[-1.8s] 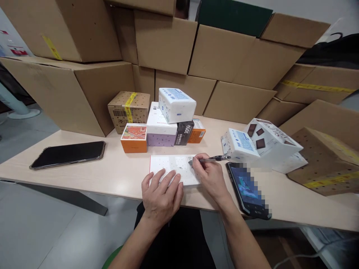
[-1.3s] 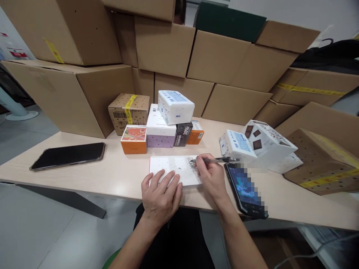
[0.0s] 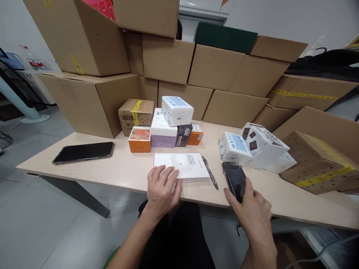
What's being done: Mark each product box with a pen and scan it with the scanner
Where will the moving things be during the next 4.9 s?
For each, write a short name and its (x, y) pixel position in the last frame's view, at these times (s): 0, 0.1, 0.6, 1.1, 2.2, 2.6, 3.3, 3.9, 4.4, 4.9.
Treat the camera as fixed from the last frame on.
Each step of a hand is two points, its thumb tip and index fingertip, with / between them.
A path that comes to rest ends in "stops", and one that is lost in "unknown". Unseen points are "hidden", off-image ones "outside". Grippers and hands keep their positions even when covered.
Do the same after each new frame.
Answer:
black handheld scanner: (238, 183) (238, 183) (201, 179) (188, 179) (189, 180) (190, 180) (218, 180) (235, 183) stops
flat white power bank box: (181, 167) (181, 167) (181, 167) (181, 167) (181, 167) (181, 167) (181, 167) (181, 167) (180, 167) (189, 174)
left hand: (178, 181)/(179, 172) (177, 181)/(179, 173) (173, 180)/(178, 171) (172, 180)/(176, 168) (172, 180)/(177, 168) (172, 180)/(177, 168) (173, 181)/(177, 169) (175, 181)/(178, 173) (175, 180)/(178, 175) (175, 187)/(179, 183)
right hand: (228, 188)/(247, 180) (229, 187)/(249, 180) (193, 190)/(218, 176) (183, 190)/(203, 177) (182, 190)/(202, 176) (183, 190)/(204, 177) (208, 190)/(233, 174) (229, 187)/(246, 176) (199, 186)/(203, 170) (217, 176)/(221, 160)

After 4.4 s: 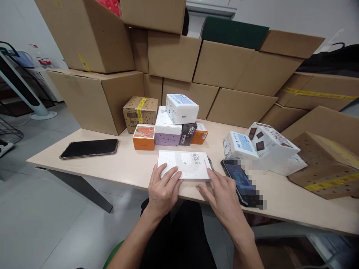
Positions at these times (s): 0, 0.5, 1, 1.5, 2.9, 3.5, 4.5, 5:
flat white power bank box: (184, 165) (194, 173) (249, 139) (252, 141) stops
small orange printed box: (200, 133) (200, 133) (200, 133) (200, 133) (201, 161) (185, 158) (187, 157) (184, 161)
left hand: (178, 178)/(181, 173) (178, 185)/(182, 182) (175, 184)/(183, 178) (176, 184)/(184, 178) (177, 185)/(177, 168) (177, 165)/(175, 157) (178, 173)/(175, 157) (184, 181)/(182, 166)
right hand: (202, 186)/(207, 169) (222, 176)/(226, 160) (260, 152)/(266, 152) (235, 154)/(233, 149) (212, 171)/(214, 159) (193, 170)/(189, 166) (195, 168)/(192, 160) (196, 167)/(197, 155)

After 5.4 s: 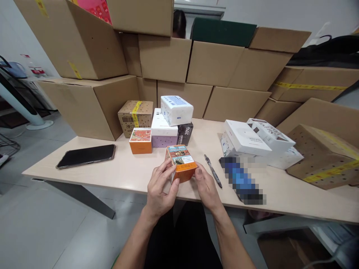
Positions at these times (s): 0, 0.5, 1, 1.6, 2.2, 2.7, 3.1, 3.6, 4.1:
black pen: (213, 171) (213, 171) (213, 171) (213, 171) (213, 171) (211, 166) (213, 158) (230, 152) (214, 155)
left hand: (176, 180)/(177, 166) (173, 180)/(175, 165) (168, 181)/(169, 171) (174, 182)/(173, 173) (180, 179)/(181, 168) (179, 179)/(181, 170) (178, 179)/(181, 170) (179, 180)/(182, 171) (181, 179)/(184, 169)
right hand: (197, 168)/(187, 160) (185, 176)/(192, 155) (177, 179)/(186, 159) (188, 166)/(194, 159) (194, 173)/(190, 172) (214, 172)/(215, 176) (214, 167)/(214, 166) (215, 151)/(213, 154) (196, 152)/(194, 157)

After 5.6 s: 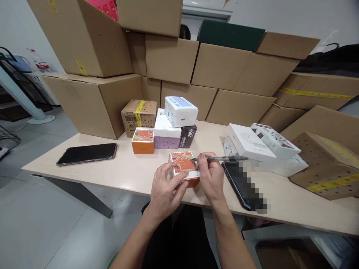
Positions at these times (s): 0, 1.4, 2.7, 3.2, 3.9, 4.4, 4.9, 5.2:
black pen: (220, 159) (202, 169) stops
black handheld scanner: (243, 186) (240, 183) (194, 173) (194, 173) (193, 173) (200, 175) (235, 187) (236, 187)
small orange printed box: (185, 167) (185, 167) (177, 171) (177, 171) (176, 171) (180, 169) (185, 169) (185, 169)
left hand: (184, 182)/(187, 173) (184, 181)/(185, 172) (179, 181)/(178, 162) stops
right hand: (202, 155)/(199, 160) (230, 189)/(249, 179) (186, 183)/(207, 166) (186, 183)/(207, 166) (185, 183)/(207, 165) (192, 184)/(218, 167) (228, 192)/(250, 180) (229, 189)/(250, 180)

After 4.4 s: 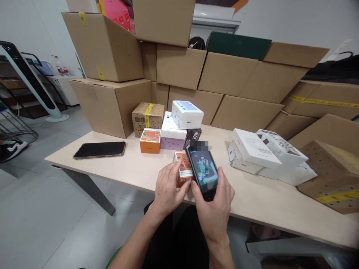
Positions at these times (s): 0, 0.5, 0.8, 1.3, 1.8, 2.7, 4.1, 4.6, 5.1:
black handheld scanner: (203, 170) (237, 187) (238, 188) (243, 188) stops
small orange printed box: (184, 168) (189, 168) (189, 168) (189, 168) (188, 166) (218, 143) (223, 144) stops
white and blue tissue pack: (187, 114) (187, 114) (187, 114) (187, 114) (187, 114) (187, 114) (181, 167) (185, 165) (187, 165)
left hand: (186, 180)/(182, 161) (188, 179)/(183, 162) (188, 179)/(183, 162) (178, 185)/(180, 163) (169, 181)/(170, 166) (173, 181)/(178, 168) (163, 162)/(163, 156) (169, 175)/(162, 155) (171, 176)/(173, 162)
right hand: (195, 183)/(221, 167) (231, 194)/(253, 185) (232, 192)/(254, 185) (215, 191)/(235, 174) (179, 178)/(196, 163) (214, 142)/(224, 137) (198, 178)/(203, 164) (202, 178)/(208, 167) (205, 178)/(203, 166)

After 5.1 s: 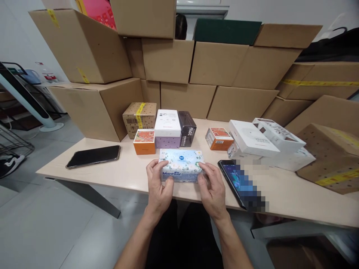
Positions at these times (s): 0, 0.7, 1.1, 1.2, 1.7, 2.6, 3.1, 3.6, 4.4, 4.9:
black pen: hidden hidden (221, 155) (225, 158) (234, 169) (203, 152) (201, 153) (232, 154) (221, 173) (217, 180)
white and blue tissue pack: (182, 164) (182, 166) (186, 166) (186, 168) (191, 167) (187, 168) (186, 168) (189, 167) stops
left hand: (167, 176)/(168, 163) (172, 176)/(167, 165) (172, 180)/(171, 172) (171, 181)/(171, 175) (176, 182)/(176, 166) (180, 180)/(184, 170) (180, 180)/(183, 170) (180, 179)/(183, 169) (180, 177)/(183, 166) (180, 177)/(183, 166)
right hand: (202, 175)/(199, 163) (206, 166)/(205, 169) (211, 162)/(213, 162) (212, 164)/(215, 164) (221, 165)/(221, 160) (190, 153)/(189, 158) (188, 155)/(187, 160) (216, 149)/(209, 153) (216, 172)/(214, 172) (231, 188)/(246, 176)

